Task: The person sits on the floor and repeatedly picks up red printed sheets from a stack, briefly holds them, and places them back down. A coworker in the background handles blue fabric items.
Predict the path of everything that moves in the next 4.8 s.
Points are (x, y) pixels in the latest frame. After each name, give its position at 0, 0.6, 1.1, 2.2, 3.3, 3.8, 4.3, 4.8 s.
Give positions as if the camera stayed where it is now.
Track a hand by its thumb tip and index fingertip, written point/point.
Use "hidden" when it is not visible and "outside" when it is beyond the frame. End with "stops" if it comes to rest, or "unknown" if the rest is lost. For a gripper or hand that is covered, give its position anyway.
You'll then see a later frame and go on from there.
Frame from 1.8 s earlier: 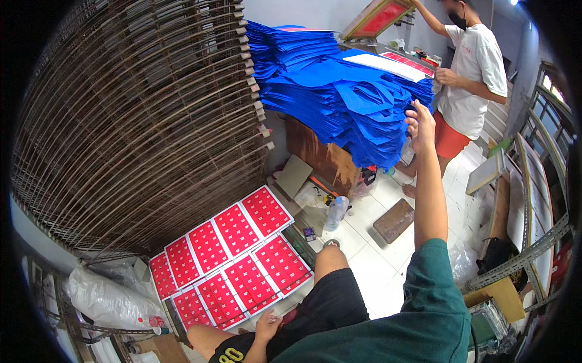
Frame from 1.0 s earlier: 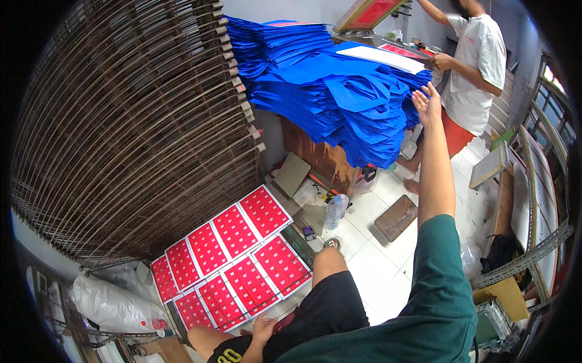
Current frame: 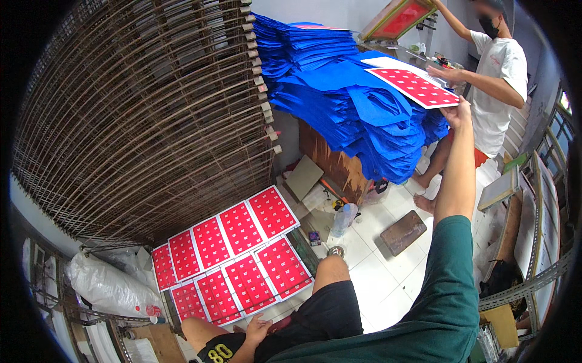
red printed sheet with white border: (415, 86) (412, 83) (424, 30) (114, 237) (159, 277) (163, 269) stops
left hand: (272, 323)/(262, 315) (272, 321)/(263, 314) (268, 311)/(259, 299) (161, 299)/(155, 289) (163, 295)/(160, 294) (169, 288)/(166, 287) stops
right hand: (460, 94)/(447, 91) (455, 90)/(448, 84) (459, 106)/(468, 95) (215, 311)/(212, 268) (324, 263)/(332, 259) (328, 259)/(338, 256) stops

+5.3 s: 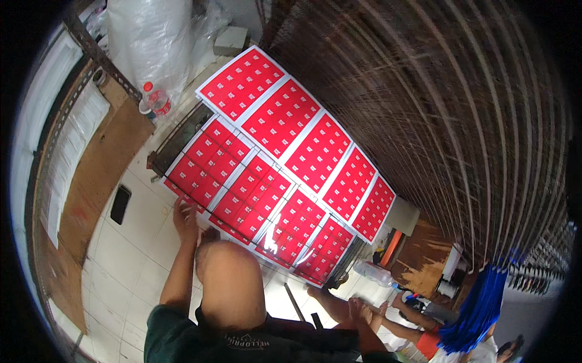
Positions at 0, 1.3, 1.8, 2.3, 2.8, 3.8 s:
left hand: (194, 207)/(184, 195) (273, 303)/(273, 283) (301, 327)/(305, 306) (321, 325)/(327, 308) (284, 300)/(286, 282) (302, 345)/(312, 332)
right hand: (350, 300)/(354, 302) (434, 335)/(438, 330) (463, 347)/(464, 344) (474, 358)/(474, 356) (472, 353)/(473, 339) outside

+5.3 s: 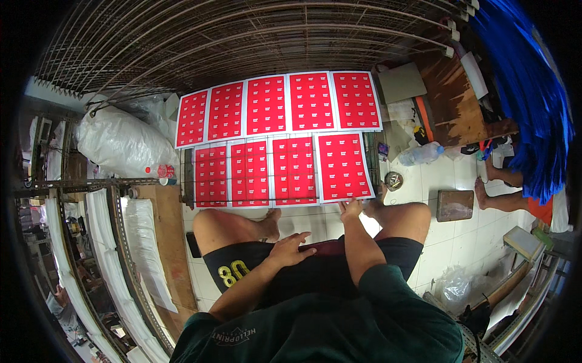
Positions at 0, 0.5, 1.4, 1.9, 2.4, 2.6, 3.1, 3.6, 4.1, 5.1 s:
left hand: (315, 251)/(309, 234) (315, 252)/(308, 235) (316, 248)/(309, 229) (317, 246)/(311, 225) (317, 244)/(311, 223) (317, 245)/(310, 223) (316, 244)/(308, 223) (311, 240)/(304, 220) (307, 238)/(302, 219) (303, 245)/(297, 226)
right hand: (353, 196)/(357, 194) (354, 196)/(355, 201) (366, 169)/(362, 167) (376, 195)/(377, 189) (368, 196)/(369, 190) (369, 197)/(369, 190) (380, 196)/(382, 187) unknown

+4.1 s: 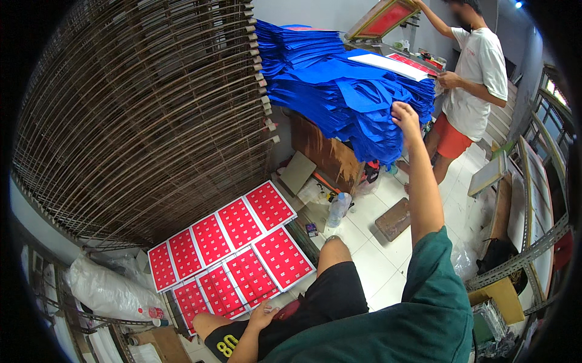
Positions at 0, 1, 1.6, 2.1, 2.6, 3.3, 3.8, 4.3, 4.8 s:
red printed sheet with white border: (412, 64) (395, 78) (396, 60) (324, 70) (243, 127) (193, 239) (234, 272) (248, 278) (252, 278)
left hand: (278, 311)/(269, 301) (276, 315)/(266, 306) (275, 312)/(266, 305) (301, 252)/(283, 223) (286, 232)/(281, 220) (214, 302)/(210, 295) (246, 297)/(237, 296) (260, 301)/(252, 302) (267, 302)/(260, 303)
right hand: (395, 104)/(393, 103) (443, 83)/(427, 86) (429, 69)/(427, 68) (372, 144)/(387, 126) (306, 217)/(323, 192) (313, 263)/(311, 248) (339, 243)/(341, 236) stops

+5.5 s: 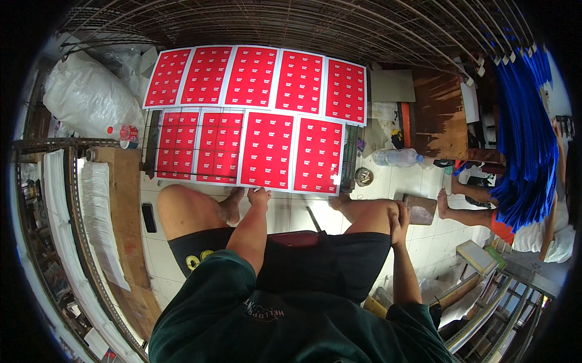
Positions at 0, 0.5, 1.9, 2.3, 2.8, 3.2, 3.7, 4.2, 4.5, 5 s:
red printed sheet with white border: hidden hidden hidden hidden (559, 211) (561, 202) hidden hidden (553, 274) (186, 156)
left hand: (264, 186)/(257, 182) (264, 185)/(257, 183) (266, 190)/(262, 175) (269, 209)/(261, 191) (265, 202)/(258, 182) (273, 206)/(264, 186) (362, 217)/(362, 184) (435, 299)/(452, 280) (361, 271)/(369, 252) (181, 220)/(171, 208)
right hand: (393, 211)/(397, 202) (394, 212)/(397, 204) (551, 227)/(545, 214) (549, 220)/(542, 206) (547, 237)/(545, 213) (547, 209)/(549, 203) (538, 259)/(545, 255) (455, 290)/(482, 271) (358, 294)/(423, 262) (328, 209)/(335, 192)

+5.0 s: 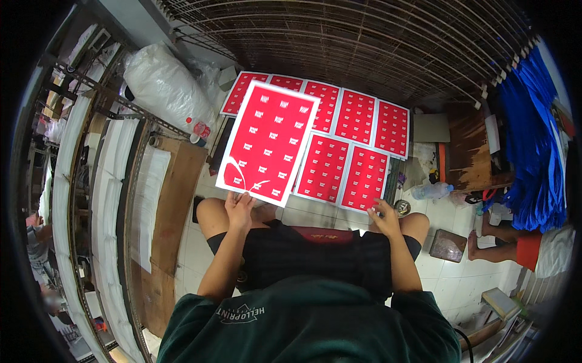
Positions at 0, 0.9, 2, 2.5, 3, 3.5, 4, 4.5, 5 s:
red printed sheet with white border: (268, 142) (274, 159) (281, 156) stops
left hand: (247, 193)/(240, 183) (265, 180)/(256, 180) (273, 182)/(265, 180) (275, 180)/(265, 178) (253, 137)/(245, 140) (237, 121)/(232, 127) (308, 189)/(315, 181) (329, 214)/(332, 206) (329, 218)/(326, 205)
right hand: (369, 211)/(377, 200) (370, 218)/(375, 211) (370, 221)/(375, 215) (369, 218)/(373, 212) (366, 214)/(371, 208) (375, 211)/(376, 204) (552, 212)/(552, 203) (564, 216)/(562, 210) unknown

